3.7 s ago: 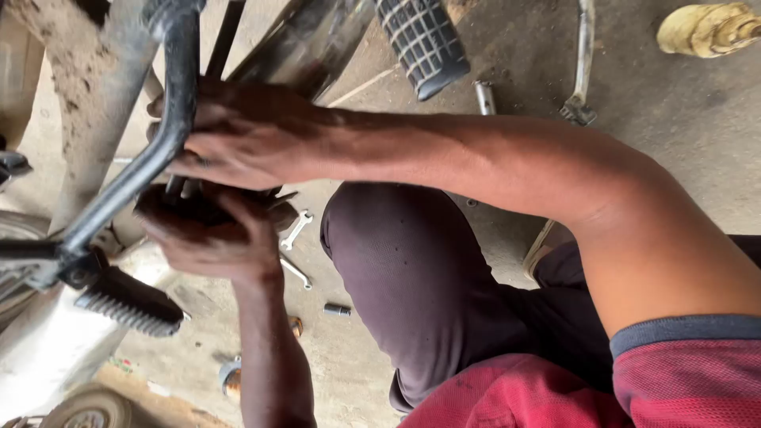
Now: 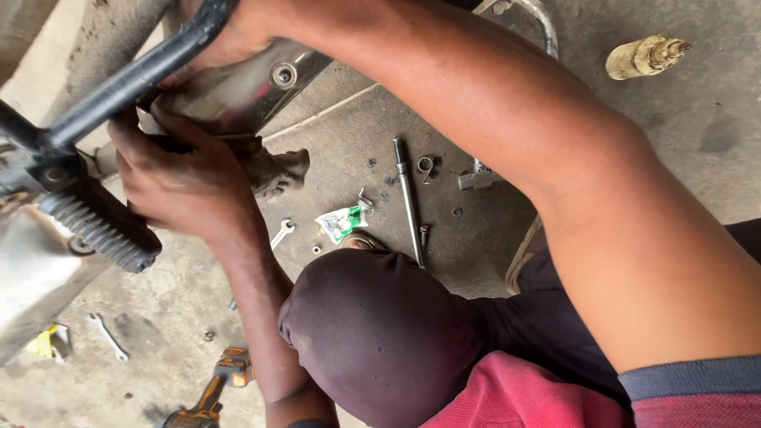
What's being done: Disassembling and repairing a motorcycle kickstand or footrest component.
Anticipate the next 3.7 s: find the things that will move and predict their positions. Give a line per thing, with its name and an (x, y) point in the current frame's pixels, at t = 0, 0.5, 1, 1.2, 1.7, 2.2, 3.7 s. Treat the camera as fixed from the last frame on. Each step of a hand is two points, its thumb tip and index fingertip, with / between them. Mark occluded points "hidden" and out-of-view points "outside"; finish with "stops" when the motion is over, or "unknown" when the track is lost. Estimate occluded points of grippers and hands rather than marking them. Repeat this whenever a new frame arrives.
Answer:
dirty grey-brown rag: (274, 170) (277, 186) (277, 174) (281, 166) (283, 175) (279, 179) (271, 194)
left hand: (155, 104)/(122, 109) (203, 87)/(169, 144) (186, 96)/(177, 151) (182, 91)/(163, 130) (183, 107)/(119, 107) (229, 123)/(135, 127) (250, 134)/(175, 130)

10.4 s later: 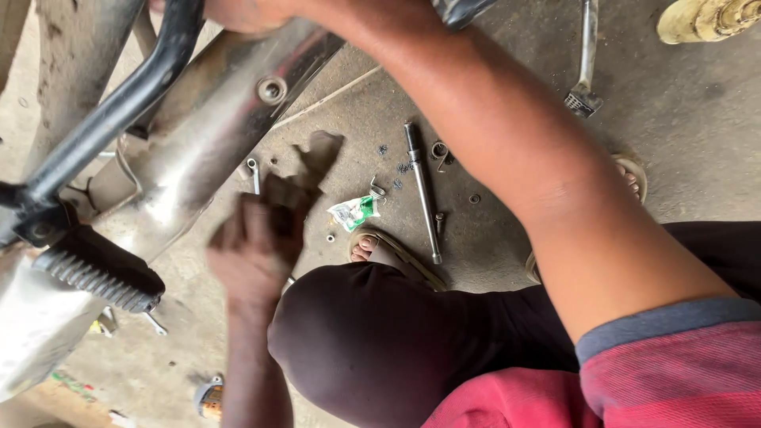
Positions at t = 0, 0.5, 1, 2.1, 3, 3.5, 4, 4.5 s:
dirty grey-brown rag: (297, 184) (289, 191) hidden (272, 178) (262, 174) (269, 180) (280, 182) (177, 269)
left hand: (295, 191)/(261, 181) (250, 179)/(225, 163) (228, 128)/(234, 125) (229, 143)/(233, 138) (235, 144)/(250, 152) (206, 146)/(245, 149) (229, 157)/(249, 163) (49, 323)/(81, 245)

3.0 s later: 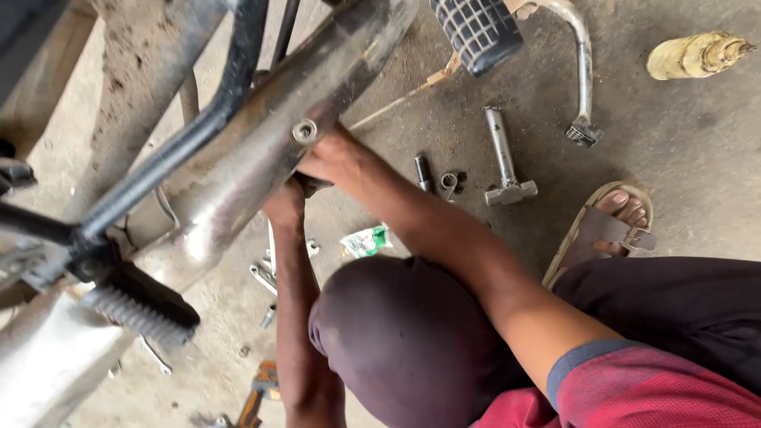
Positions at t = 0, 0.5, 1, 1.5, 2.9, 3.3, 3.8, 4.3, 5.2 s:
dirty grey-brown rag: (312, 184) (316, 191) (322, 194) (228, 277) hidden hidden hidden (296, 211) (364, 119)
long thin steel rod: hidden hidden hidden hidden hidden hidden (412, 77) (370, 139) (350, 170)
left hand: (281, 157)/(293, 166) (259, 157)/(289, 162) (278, 168)/(292, 176) (106, 328)/(139, 249) (93, 331)/(88, 290) (91, 362)/(96, 293) (141, 278)/(165, 243) (270, 207)/(280, 197) (331, 110)/(355, 87)
right hand: (282, 91)/(265, 99) (291, 101)/(274, 105) (274, 149)/(275, 140) (299, 123)/(292, 119) (268, 149)/(276, 159) (274, 144)/(286, 161) (415, 104)/(407, 139) (354, 182)/(373, 203) (389, 84)/(374, 72)

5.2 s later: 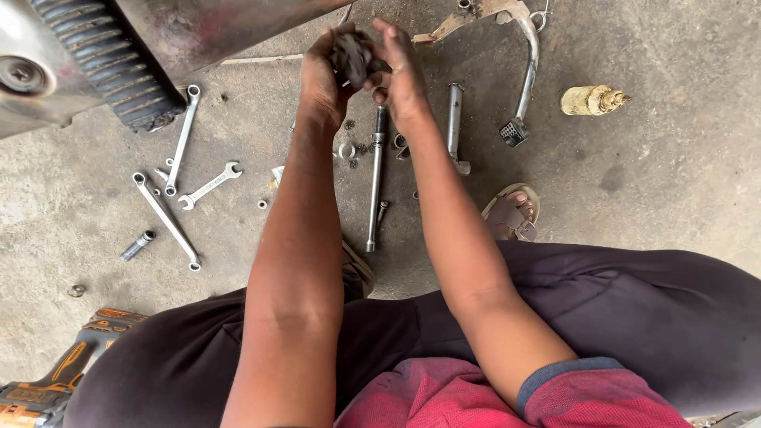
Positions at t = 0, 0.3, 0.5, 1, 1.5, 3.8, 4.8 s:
dirty grey-brown rag: (353, 57) (358, 63) (361, 57) (352, 71) (354, 71) (405, 117) (432, 149)
shiny coiled torsion spring: (539, 20) (539, 20) (539, 20) hidden hidden (535, 51) (433, 154)
left hand: (325, 34)/(353, 27) (348, 58)/(349, 26) (348, 53)/(341, 32) (339, 48)/(327, 39) (345, 48)/(331, 57) (396, 111)/(401, 109) (411, 172)/(418, 131)
right hand: (393, 26)/(377, 18) (369, 50)/(362, 50) (374, 54)/(363, 48) (359, 70)/(348, 56) (359, 65)/(352, 55) (524, 99)/(540, 98) (435, 209)/(456, 180)

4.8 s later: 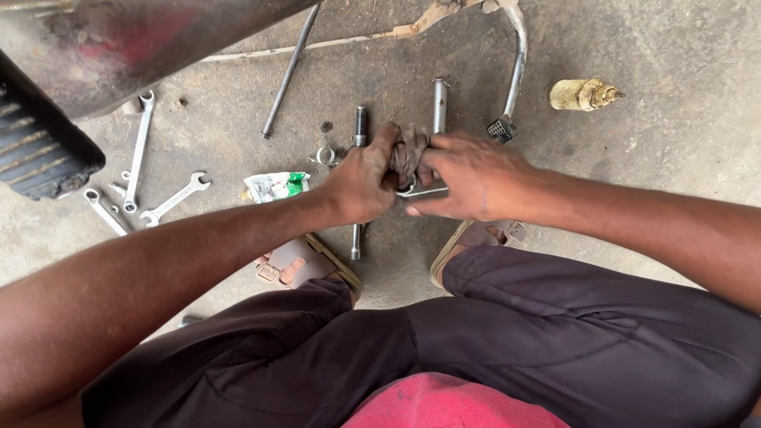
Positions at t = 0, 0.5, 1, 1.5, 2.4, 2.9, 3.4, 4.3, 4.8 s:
dirty grey-brown rag: (408, 152) (389, 108) (405, 112) (429, 141) (418, 125) (420, 134) (386, 117) (393, 105) (389, 110)
shiny coiled torsion spring: (410, 187) (420, 129) (415, 146) (421, 159) (407, 167) (408, 169) (410, 161) (433, 108) (398, 128)
left hand: (387, 179)/(392, 132) (392, 104)/(389, 92) (401, 145)/(409, 102) (393, 146)/(407, 121) (401, 156)/(420, 112) (401, 157)/(418, 122) (370, 144)/(380, 112) (396, 138)/(399, 116) (384, 124)/(377, 111)
right hand: (417, 217)/(436, 181) (429, 167)/(446, 159) (426, 171)/(436, 156) (424, 180)/(430, 165) (420, 195)/(435, 194) (419, 195)/(436, 188) (430, 173)/(440, 183) (449, 106)/(455, 135) (416, 108)/(422, 137)

